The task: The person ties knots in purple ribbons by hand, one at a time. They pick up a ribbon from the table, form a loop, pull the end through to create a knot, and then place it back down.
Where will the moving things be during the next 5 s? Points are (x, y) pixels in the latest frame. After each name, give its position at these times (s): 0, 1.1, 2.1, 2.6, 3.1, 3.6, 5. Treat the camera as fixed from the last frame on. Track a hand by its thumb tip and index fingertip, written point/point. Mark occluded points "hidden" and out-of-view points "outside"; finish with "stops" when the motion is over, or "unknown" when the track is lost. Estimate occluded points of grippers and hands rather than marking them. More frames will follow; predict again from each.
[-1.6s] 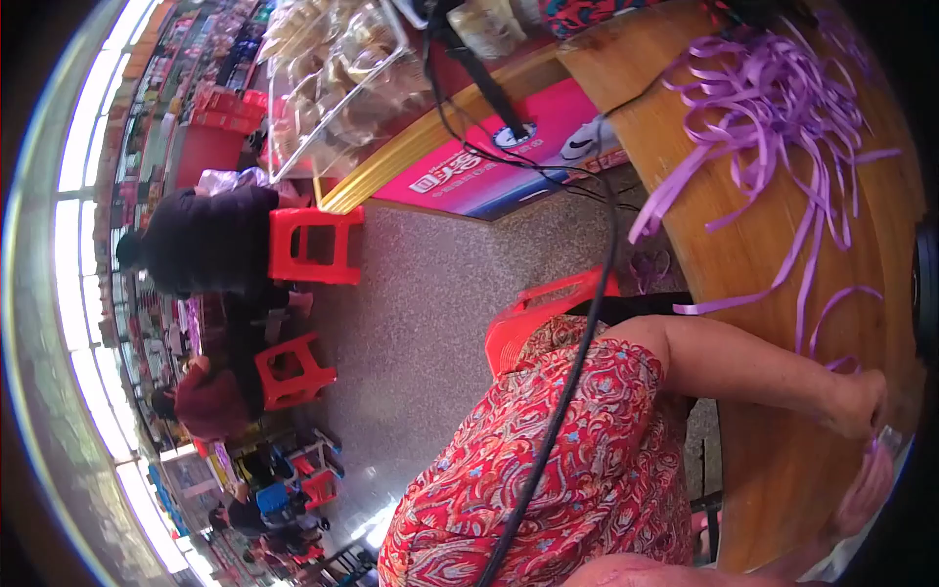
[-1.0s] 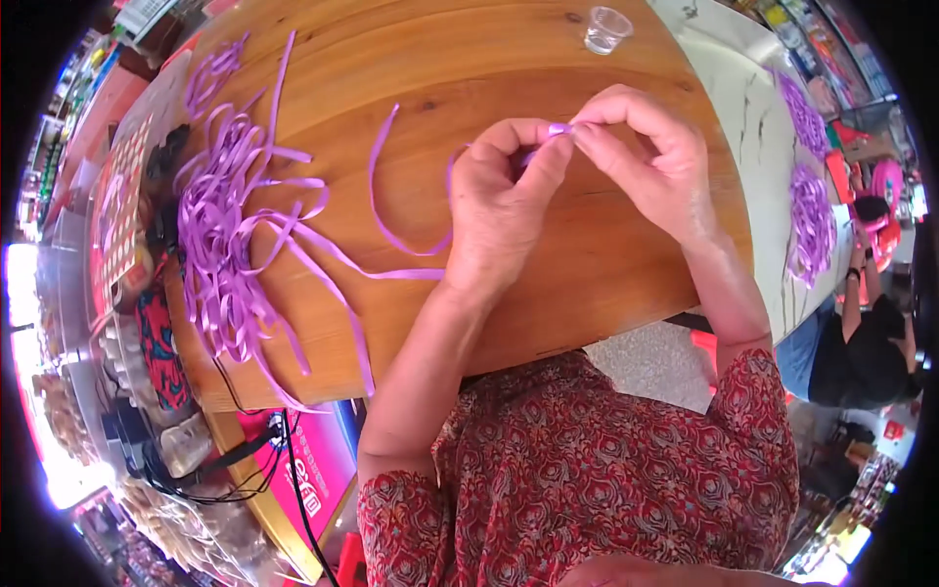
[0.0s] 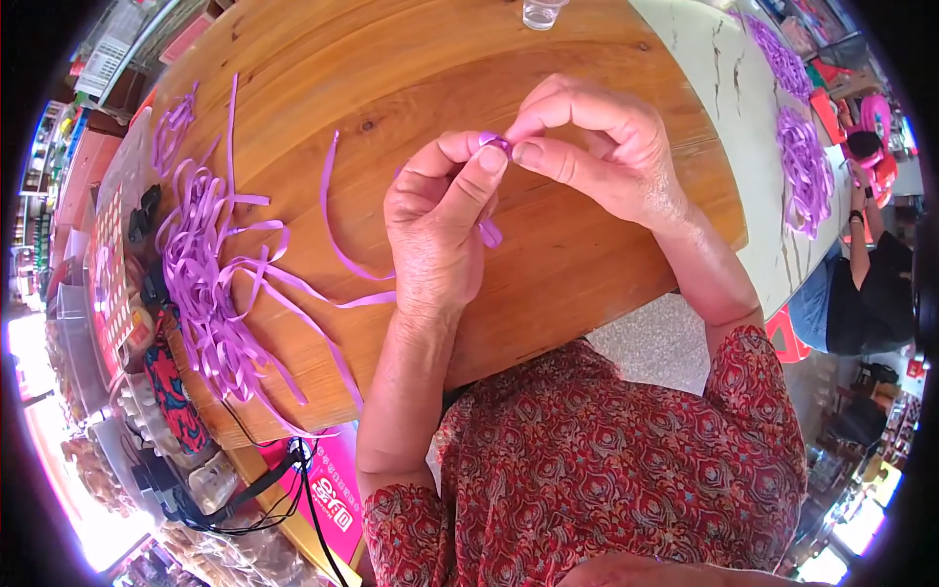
purple ribbon with clasp: (489, 191) (488, 201) (424, 174) (424, 169) (433, 175) (443, 182) (462, 156)
left hand: (493, 153)/(494, 143) (504, 157)/(500, 147) (508, 155)/(514, 157) (523, 158)/(526, 166) (534, 172)/(527, 179) (548, 178)/(542, 167) (440, 166)/(436, 159)
right hand: (528, 150)/(522, 140) (534, 128)/(531, 129) (546, 164)/(539, 141) (549, 174)/(532, 138) (587, 173)/(581, 157) (617, 157)/(607, 142) (488, 162)/(465, 139)

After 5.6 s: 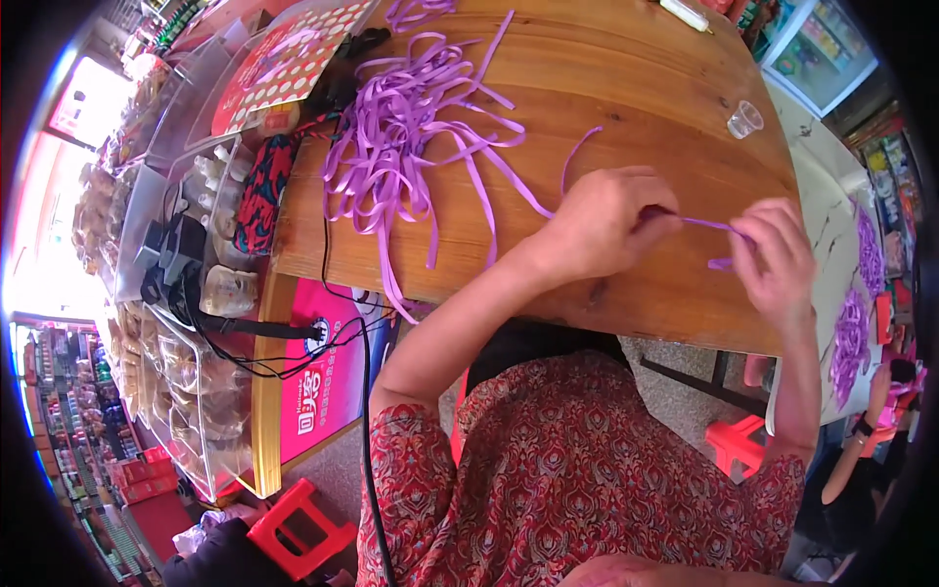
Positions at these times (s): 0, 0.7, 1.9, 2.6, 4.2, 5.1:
purple ribbon with clasp: (704, 223) (679, 197) (702, 267) (731, 213) (703, 212) (692, 220)
left hand: (666, 216)/(667, 209) (415, 149)/(413, 141) (546, 149)/(560, 144) (662, 186)/(672, 180) (667, 196)/(672, 187) (667, 195)/(671, 194)
right hand: (746, 229)/(747, 220) (856, 304)/(857, 295) (850, 248)/(851, 225) (697, 190)/(701, 151) (689, 198)/(691, 181) (684, 205)/(686, 175)

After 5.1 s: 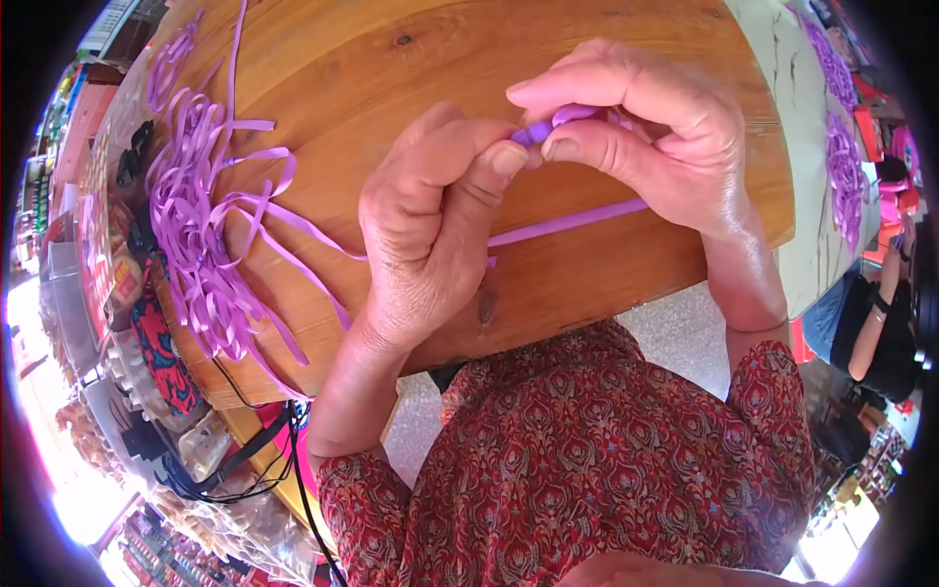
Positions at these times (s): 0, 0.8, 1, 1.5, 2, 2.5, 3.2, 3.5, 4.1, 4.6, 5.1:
purple ribbon with clasp: (563, 223) (558, 217) (553, 205) (542, 190) (554, 238) (820, 126) (831, 122) stops
purple ribbon with clasp: hidden hidden hidden hidden hidden hidden (235, 162) (234, 165) (366, 59) outside (548, 48)
left hand: (515, 148)/(519, 143) (542, 183)/(533, 159) (534, 221)/(525, 185) (540, 223)/(532, 175) (401, 94)/(384, 64) (525, 153)/(522, 142) (546, 196)/(547, 169) (553, 214)/(553, 192) (333, 105)/(275, 80) (313, 85)/(326, 85) (450, 109)/(420, 47)
right hand: (555, 147)/(532, 100) (573, 178)/(550, 131) (574, 219)/(569, 165) (555, 220)/(570, 214) (611, 130)/(588, 138) (889, 165)/(894, 155) (266, 160)/(265, 137) (251, 163)/(257, 147) (446, 4)/(413, 20) unknown

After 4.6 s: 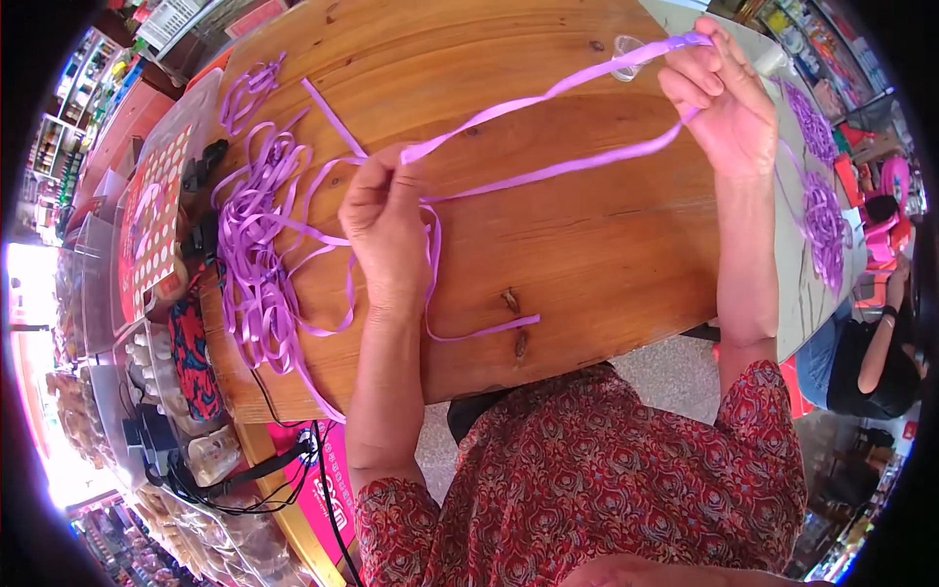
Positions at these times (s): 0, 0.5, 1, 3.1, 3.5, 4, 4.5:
purple ribbon with clasp: (587, 76) (582, 156) (509, 132) (517, 175) (517, 175) (521, 169) (522, 166)
left hand: (418, 154)/(425, 156) (516, 188)/(502, 144) (425, 156)/(423, 158) (525, 199)/(529, 198) (539, 215)/(537, 206) (538, 202)/(534, 190) (546, 208)/(549, 192)
right hand: (729, 49)/(700, 24) (623, 130)/(593, 116) (621, 131)/(605, 120) (574, 205)/(564, 180) (579, 232)/(570, 217) (585, 210)/(559, 189) (566, 198)/(551, 179)

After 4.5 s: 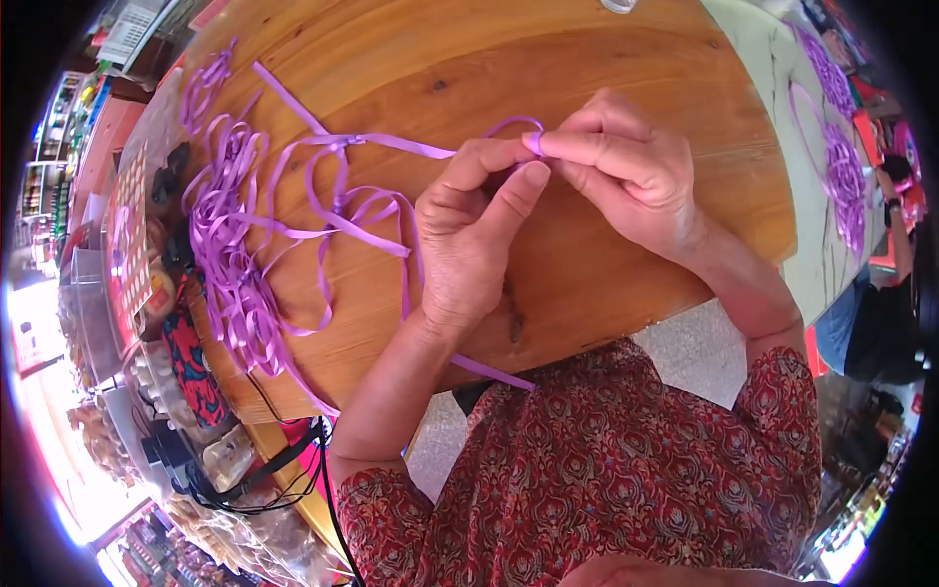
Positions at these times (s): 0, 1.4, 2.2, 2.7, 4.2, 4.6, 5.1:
purple ribbon with clasp: (499, 126) (507, 137) (518, 136) (523, 137) (513, 140) stops
left hand: (536, 173)/(539, 155) (548, 182)/(547, 175) (543, 175)/(539, 161) (534, 180)/(538, 157) (537, 186)/(541, 171) (548, 193)/(547, 182) (551, 194)/(551, 174)
right hand: (561, 160)/(539, 140) (581, 169)/(568, 129) (574, 159)/(563, 161) (583, 155)/(573, 145) (572, 182)/(563, 161) (583, 177)/(578, 175) (581, 181)/(585, 174)

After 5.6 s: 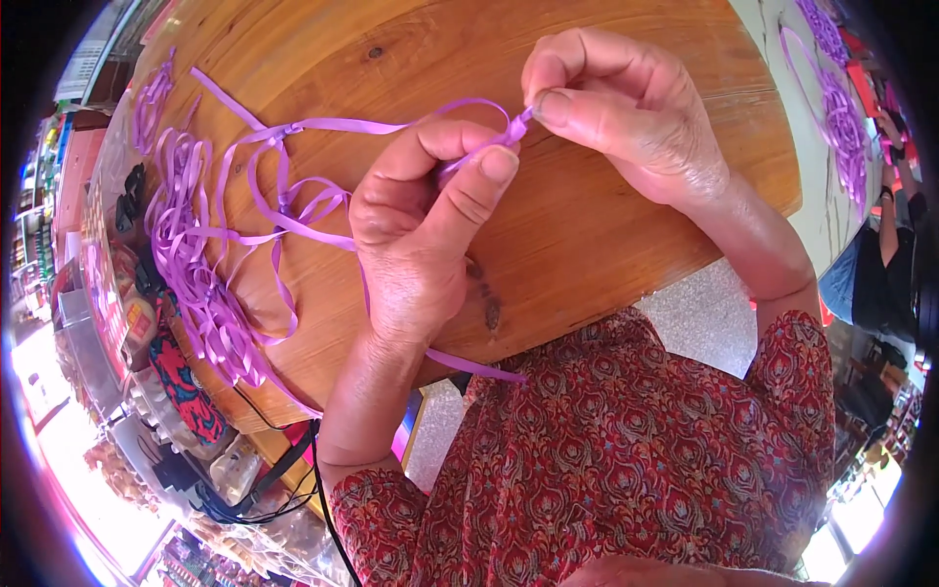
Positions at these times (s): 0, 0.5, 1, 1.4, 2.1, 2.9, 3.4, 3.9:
purple ribbon with clasp: (448, 107) (445, 113) (456, 109) (460, 140) (510, 123) (618, 117) (461, 79) (568, 252)
left hand: (496, 165)/(488, 135) (502, 168)/(498, 143) (482, 154)/(474, 149) (407, 229)/(394, 163) (130, 251)/(133, 231) (558, 137)/(551, 136) (590, 114)/(584, 67) (550, 105)/(550, 97)
right hand: (549, 107)/(538, 97) (529, 186)/(489, 133) (558, 131)/(550, 109) (496, 220)/(447, 148) (713, 105)/(696, 89) (707, 131)/(694, 100) (620, 96)/(614, 68) (623, 87)/(611, 53)

